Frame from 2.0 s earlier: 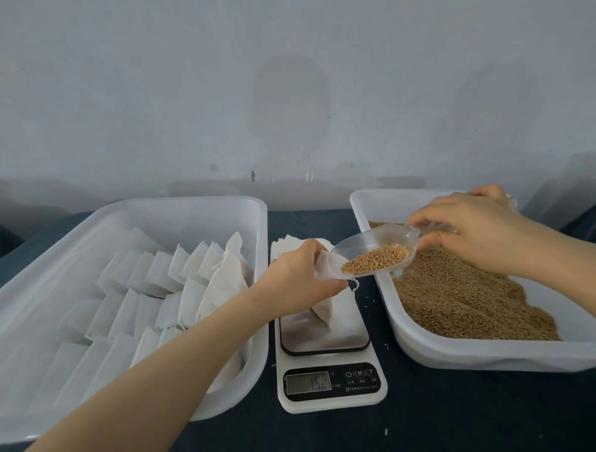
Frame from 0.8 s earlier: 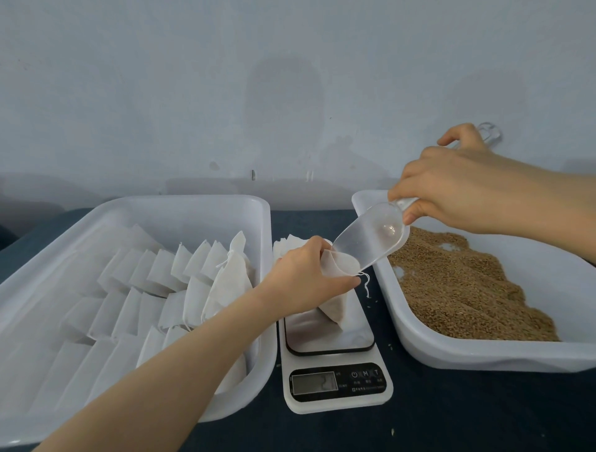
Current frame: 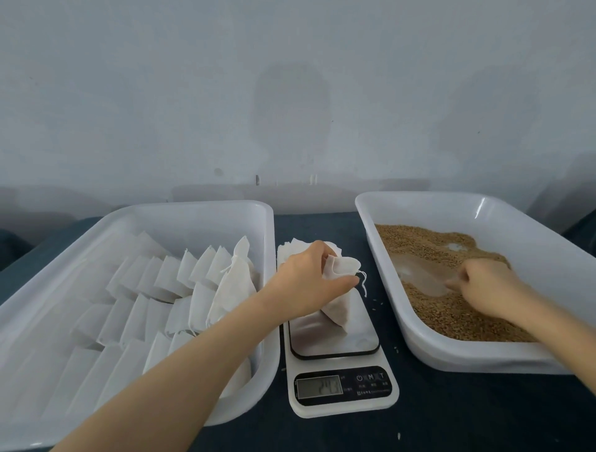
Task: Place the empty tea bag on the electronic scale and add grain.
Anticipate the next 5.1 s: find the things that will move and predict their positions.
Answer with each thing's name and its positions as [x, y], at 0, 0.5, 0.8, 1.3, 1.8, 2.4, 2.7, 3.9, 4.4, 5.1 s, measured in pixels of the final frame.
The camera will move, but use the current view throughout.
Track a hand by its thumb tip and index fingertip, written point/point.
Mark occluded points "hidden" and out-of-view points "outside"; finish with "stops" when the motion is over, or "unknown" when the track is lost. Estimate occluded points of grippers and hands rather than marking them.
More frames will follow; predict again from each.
clear plastic scoop: [436, 278] [449, 283] [456, 286] stops
white drawstring tea bag: [340, 294] [340, 294] [340, 291] [340, 278] [338, 291] [337, 295] [334, 291] [334, 291] [333, 291] [336, 296]
left hand: [360, 271]/[335, 255] [360, 270]/[336, 255] [330, 251]/[335, 248] [332, 269]/[331, 273] [326, 281]/[329, 274] [321, 283]/[316, 293] [325, 271]/[324, 274] [329, 273]/[327, 271] [330, 273]/[327, 272] [346, 293]/[340, 281]
right hand: [441, 278]/[462, 294] [354, 287]/[342, 260] [340, 275]/[344, 280] [348, 273]/[346, 248] [348, 283]/[354, 285] [347, 280]/[350, 286] [351, 267]/[350, 273] [352, 267]/[351, 273] [352, 266]/[351, 273] [341, 277]/[338, 281]

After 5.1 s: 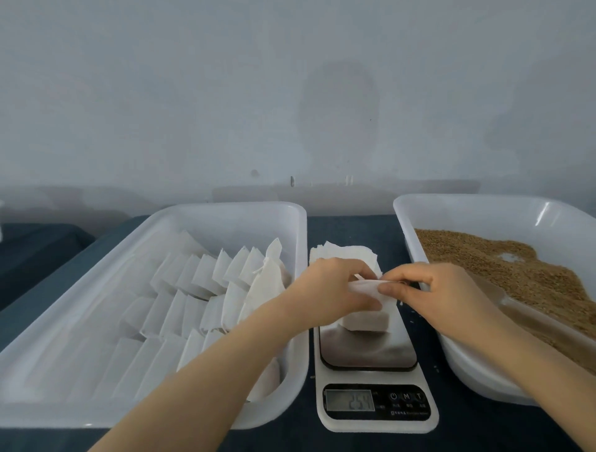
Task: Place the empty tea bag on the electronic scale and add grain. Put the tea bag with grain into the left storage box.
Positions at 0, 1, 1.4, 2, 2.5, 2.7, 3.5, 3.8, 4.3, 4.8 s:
white drawstring tea bag: [370, 306] [210, 208] [205, 243] stops
white drawstring tea bag: hidden hidden hidden [357, 257] [372, 259] [371, 259] [335, 199] [377, 226] [394, 232] [387, 235]
left hand: [380, 302]/[374, 289] [205, 200]/[203, 208] [204, 252]/[195, 257] [272, 203]/[270, 211] [354, 278]/[353, 277] [341, 269]/[341, 269] [316, 207]/[322, 202] [347, 235]/[356, 229] [353, 237]/[363, 246] [369, 244]/[365, 253]
right hand: [376, 286]/[372, 290] [411, 240]/[398, 253] [406, 241]/[395, 254] [388, 252]/[381, 270] [382, 262]/[384, 283] [384, 262]/[384, 284] [395, 239]/[382, 244] [390, 241]/[380, 247] [417, 235]/[407, 250] [395, 246]/[394, 242]

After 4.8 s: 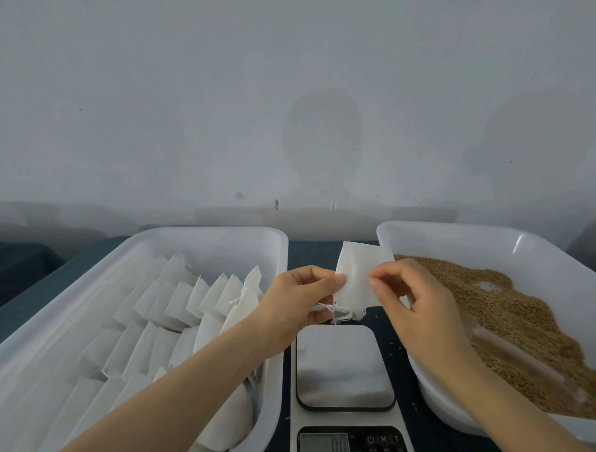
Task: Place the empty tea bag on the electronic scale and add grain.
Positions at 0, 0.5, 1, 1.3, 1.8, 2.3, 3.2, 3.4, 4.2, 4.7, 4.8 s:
clear plastic scoop: [482, 334] [482, 334] [482, 334] [482, 334] [482, 334] [482, 334] [482, 334] [482, 334] [478, 308] [521, 316] [506, 314]
white drawstring tea bag: [361, 275] [345, 289] [350, 292] [352, 292] [354, 278] [355, 279] [347, 303] [348, 302] [352, 315] [352, 321] [351, 321]
left hand: [347, 278]/[342, 288] [362, 305]/[359, 308] [351, 299]/[348, 304] [348, 289]/[344, 297] [369, 298]/[365, 296] [320, 263]/[323, 275] [362, 317]/[348, 288] [366, 315]/[347, 286] [366, 325]/[343, 305] stops
right hand: [372, 281]/[370, 277] [361, 289]/[345, 286] [362, 289]/[356, 283] [364, 295]/[350, 295] [370, 288]/[360, 298] [366, 284]/[363, 297] [368, 281]/[354, 290] [415, 266]/[400, 262] [478, 324]/[492, 319] [528, 328]/[562, 307] [519, 335]/[549, 304]

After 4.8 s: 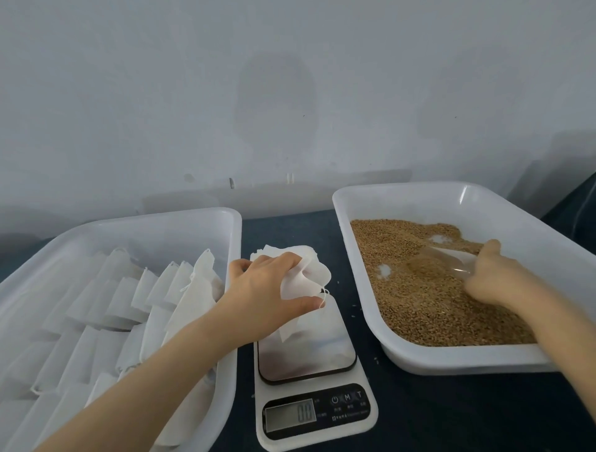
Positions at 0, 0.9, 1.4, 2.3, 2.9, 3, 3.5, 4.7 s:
clear plastic scoop: [453, 262] [424, 273] [417, 271] [418, 239] [384, 259] [381, 259] [349, 248] [441, 223]
white drawstring tea bag: [300, 290] [300, 292] [301, 293] [306, 290] [307, 292] [306, 293] [303, 301] [313, 308]
left hand: [321, 295]/[299, 272] [323, 297]/[303, 273] [322, 297]/[303, 273] [329, 300]/[307, 276] [329, 300]/[308, 268] [331, 301]/[309, 268] [331, 299]/[311, 274] [330, 302]/[316, 272]
right hand: [466, 279]/[490, 247] [418, 286]/[426, 279] [410, 292]/[418, 284] [430, 270]/[431, 239] [403, 271]/[387, 241] [397, 265]/[377, 238] [366, 241]/[357, 227] [452, 239]/[467, 231]

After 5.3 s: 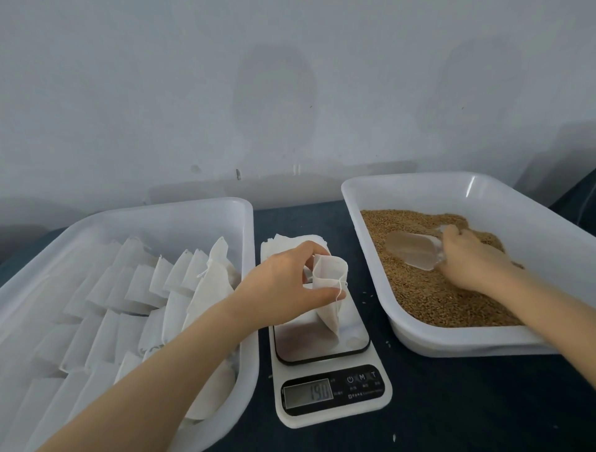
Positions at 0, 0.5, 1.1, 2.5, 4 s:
clear plastic scoop: [424, 252] [413, 255] [411, 257] [441, 234] [425, 203]
right hand: [436, 262]/[444, 235] [419, 267]/[430, 262] [417, 269]/[429, 263] [459, 254]/[463, 239] [443, 214]/[454, 204]

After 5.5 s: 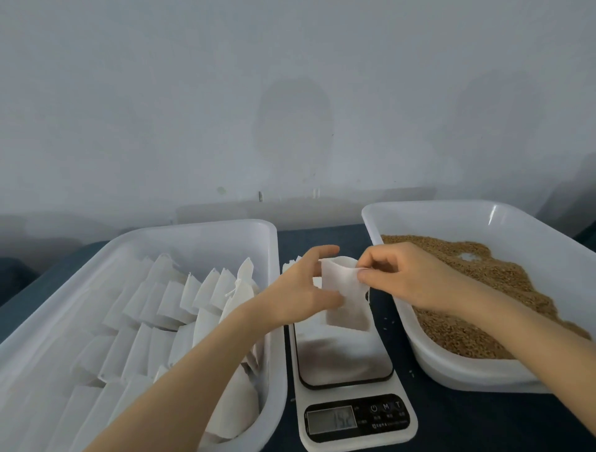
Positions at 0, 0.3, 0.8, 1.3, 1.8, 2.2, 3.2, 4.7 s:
white drawstring tea bag: [346, 294] [342, 296] [345, 310] [344, 314] [343, 313] [343, 313] [344, 313] [347, 298]
left hand: [346, 299]/[347, 252] [349, 294]/[353, 292] [339, 301]/[334, 310] [348, 306]/[341, 299] [344, 305]/[336, 300] [344, 305]/[334, 302] [345, 305]/[334, 305] [343, 293]/[328, 300]
right hand: [354, 272]/[357, 284] [347, 283]/[347, 257] [350, 304]/[360, 302] [348, 304]/[352, 302] [349, 301]/[352, 300] [349, 301]/[352, 299] [349, 300]/[352, 299] [368, 254]/[354, 264]

